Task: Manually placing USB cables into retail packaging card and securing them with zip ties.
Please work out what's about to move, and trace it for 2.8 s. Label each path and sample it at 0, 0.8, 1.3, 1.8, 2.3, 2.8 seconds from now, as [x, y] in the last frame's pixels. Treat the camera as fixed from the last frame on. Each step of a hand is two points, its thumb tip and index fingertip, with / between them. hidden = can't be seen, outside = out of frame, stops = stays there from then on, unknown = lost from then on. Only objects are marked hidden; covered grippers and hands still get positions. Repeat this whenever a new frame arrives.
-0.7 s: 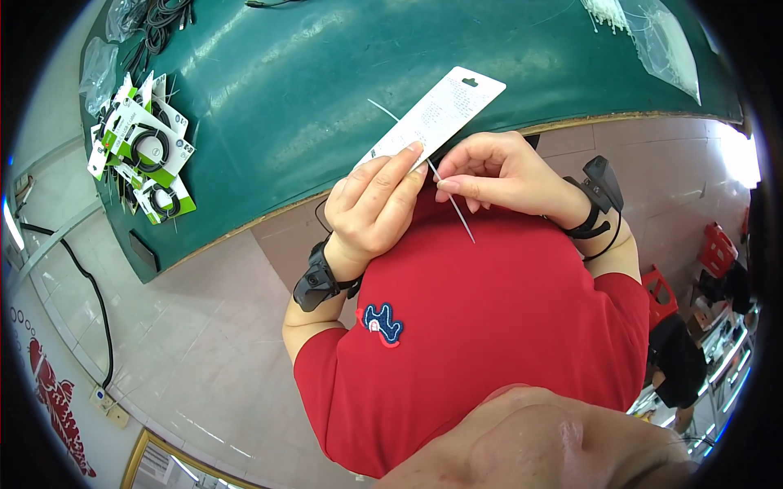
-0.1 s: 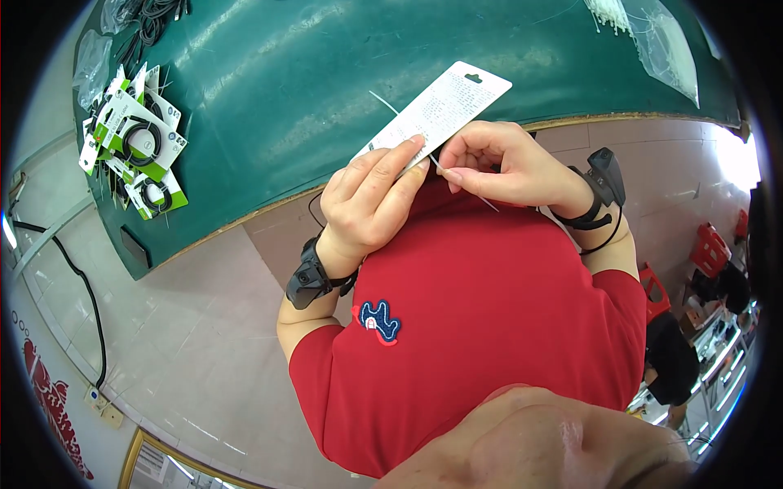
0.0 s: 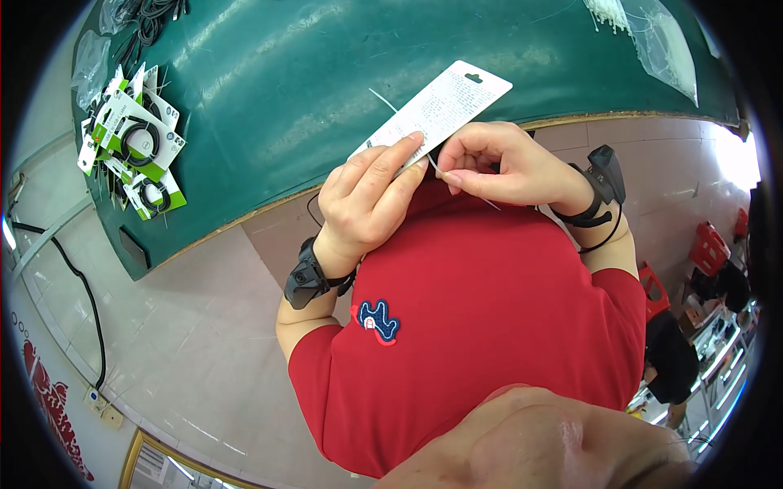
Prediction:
white and green packaging card: [429, 117] [421, 121] [451, 154] [445, 147] stops
coiled black USB cable: hidden [431, 128] [446, 148] stops
white zip tie: [432, 159] [425, 142] [451, 103] [447, 108] [442, 105] [440, 105]
left hand: [407, 168]/[412, 162] [400, 149]/[405, 144] [420, 130]/[417, 113] stops
right hand: [453, 179]/[446, 175] [463, 164]/[461, 157] [460, 117]/[458, 113] [464, 131]/[463, 122] [455, 116]/[456, 111] [455, 118]/[457, 113]

